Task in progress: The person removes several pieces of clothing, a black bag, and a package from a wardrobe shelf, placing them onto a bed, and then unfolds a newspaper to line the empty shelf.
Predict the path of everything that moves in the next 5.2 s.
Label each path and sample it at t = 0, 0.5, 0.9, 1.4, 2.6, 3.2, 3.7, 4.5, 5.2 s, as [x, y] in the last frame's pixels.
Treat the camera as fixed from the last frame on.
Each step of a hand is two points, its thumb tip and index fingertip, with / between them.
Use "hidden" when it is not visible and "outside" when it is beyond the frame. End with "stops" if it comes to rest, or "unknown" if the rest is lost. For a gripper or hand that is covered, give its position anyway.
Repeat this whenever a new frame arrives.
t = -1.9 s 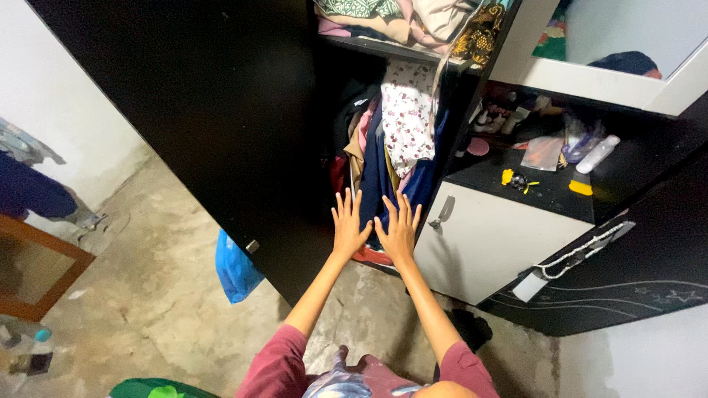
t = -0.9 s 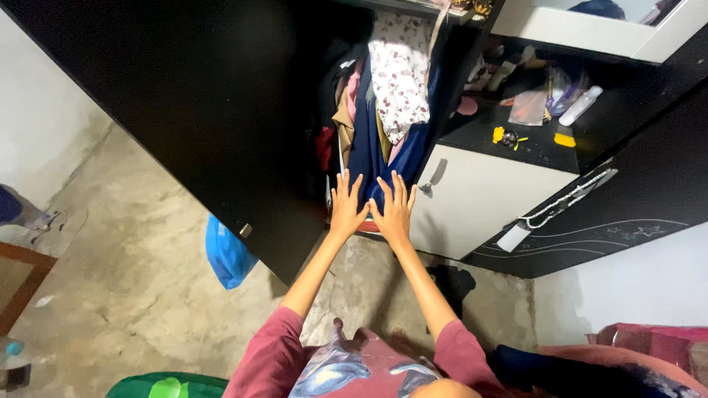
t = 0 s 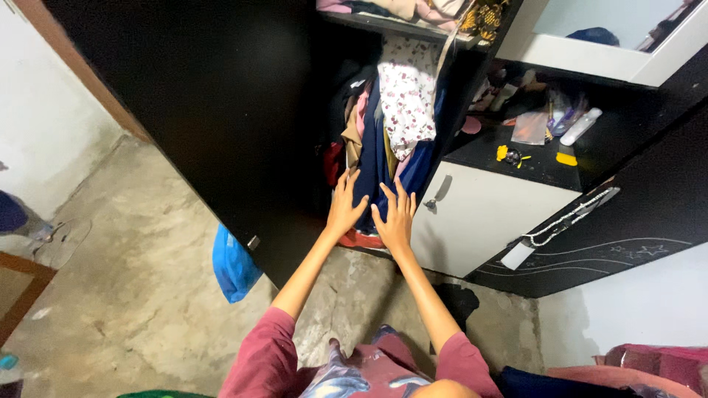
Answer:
beige garment in clear plastic package: hidden hidden hidden outside outside [388, 92] [327, 188] [234, 355] outside
left hand: [367, 198]/[356, 169] [416, 95]/[413, 68] outside outside outside [387, 123]/[375, 112] [349, 253]/[342, 242] outside outside
right hand: [373, 206]/[383, 184] [424, 125]/[442, 97] [457, 3]/outside outside [509, 4]/outside [427, 110]/[410, 102] [372, 198]/[352, 200] [258, 343]/[248, 360] outside

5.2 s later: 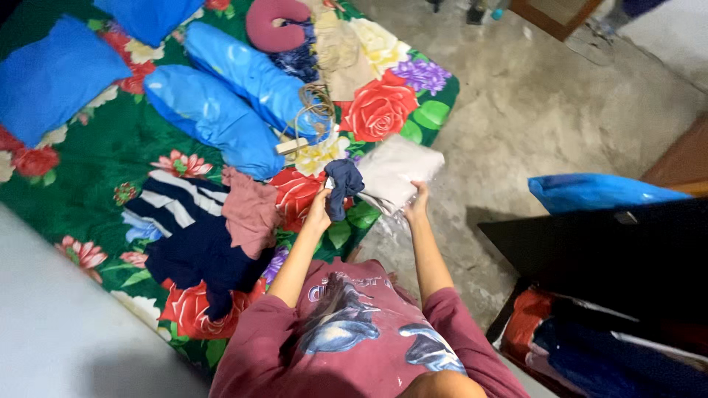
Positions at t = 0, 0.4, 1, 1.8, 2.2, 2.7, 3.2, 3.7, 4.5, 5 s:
beige garment in clear plastic package: [396, 171] [334, 157] stops
small dark blue-grey cloth: [342, 185] [337, 189] [334, 178] [290, 184] [212, 260] stops
left hand: [331, 188]/[333, 173] [325, 183]/[333, 182] [322, 168]/[330, 179] [311, 158]/[312, 167] [377, 136]/[381, 143] [519, 224]/[525, 233] outside outside unknown
right hand: [416, 175]/[404, 168] [356, 176]/[355, 166] [337, 172]/[338, 168] [345, 172]/[341, 165] [384, 158]/[380, 149] [546, 281]/[551, 273] outside outside outside outside

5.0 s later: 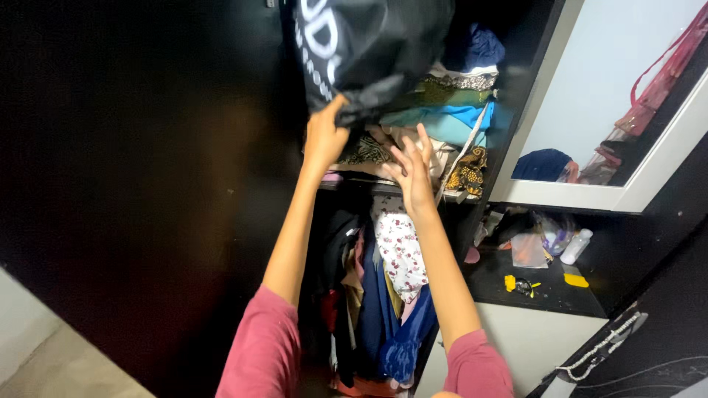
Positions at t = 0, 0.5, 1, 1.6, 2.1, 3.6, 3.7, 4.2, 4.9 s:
black bag with white logo: [374, 53] [377, 153] [403, 223] outside outside outside outside outside outside
left hand: [337, 130]/[348, 103] [353, 230]/[354, 201] [323, 253]/[306, 227] outside outside outside outside outside outside
right hand: [413, 146]/[421, 127] [398, 173]/[389, 170] [436, 239]/[426, 237] outside outside unknown

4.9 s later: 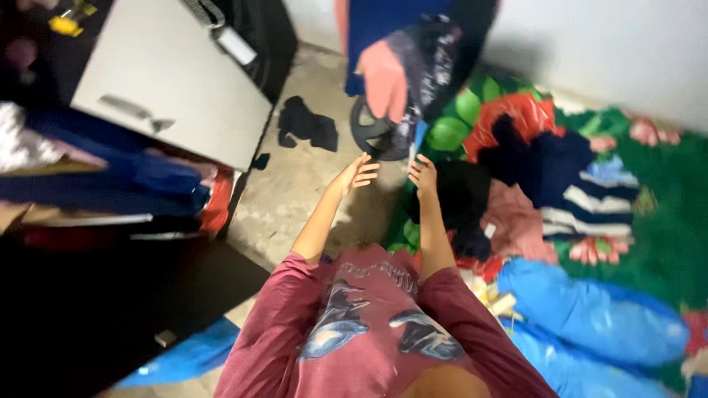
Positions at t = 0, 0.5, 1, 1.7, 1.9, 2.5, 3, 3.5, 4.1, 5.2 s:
folded white garment: hidden hidden hidden hidden hidden outside outside outside outside [318, 116]
bunch of navy and dark cloths: hidden hidden hidden hidden hidden outside outside outside outside [378, 95]
left hand: [365, 151]/[372, 154] [234, 171]/[237, 159] outside outside outside outside outside outside outside [349, 108]/[353, 85]
right hand: [418, 155]/[418, 145] [259, 172]/[252, 166] outside outside outside outside outside outside outside [339, 149]/[357, 107]

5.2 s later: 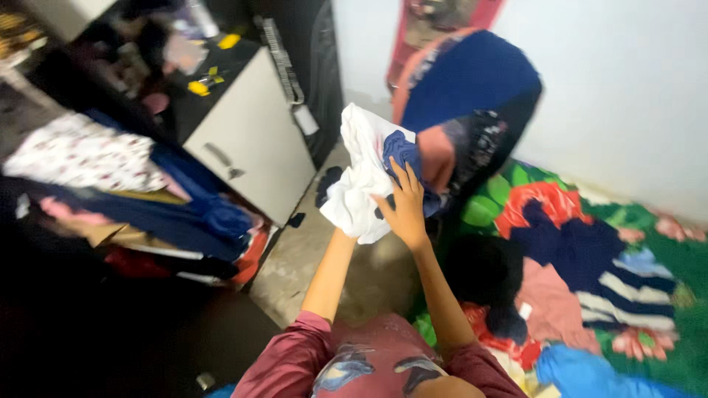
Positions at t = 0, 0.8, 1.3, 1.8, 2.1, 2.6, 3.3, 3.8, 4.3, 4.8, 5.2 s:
folded white garment: [363, 171] [450, 185] [434, 179] [505, 183] [515, 193] stops
bunch of navy and dark cloths: [405, 160] [485, 195] hidden hidden hidden hidden hidden hidden hidden hidden hidden
left hand: [380, 170]/[384, 153] [438, 189]/[446, 178] [451, 205]/[454, 200] [459, 208]/[464, 200] [452, 205]/[455, 204] [412, 192]/[419, 192] [233, 162]/[232, 153] outside outside outside outside
right hand: [371, 201]/[387, 169] [478, 175]/[486, 188] [459, 194]/[445, 185] [496, 189]/[514, 191] [457, 192]/[472, 183] [409, 195]/[411, 183] [263, 162]/[253, 154] outside outside outside outside

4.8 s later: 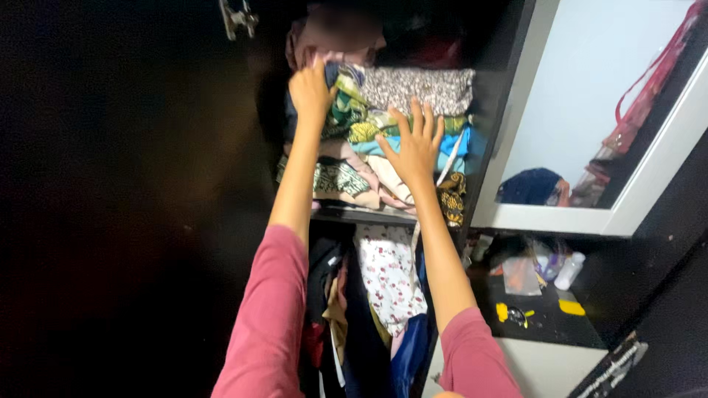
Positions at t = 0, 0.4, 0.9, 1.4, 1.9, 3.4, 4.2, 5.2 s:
pink satin garment bundled with navy patterned garment: [334, 42] [320, 72] [323, 148] [324, 233] [379, 313] hidden hidden hidden
left hand: [336, 88]/[316, 56] [330, 136]/[308, 104] [338, 240]/[327, 208] [331, 310]/[326, 297] outside outside outside outside/[548, 390]
right hand: [377, 139]/[391, 110] [378, 136]/[394, 104] [327, 164]/[369, 132] [336, 266]/[343, 249] [421, 356]/[402, 342] unknown

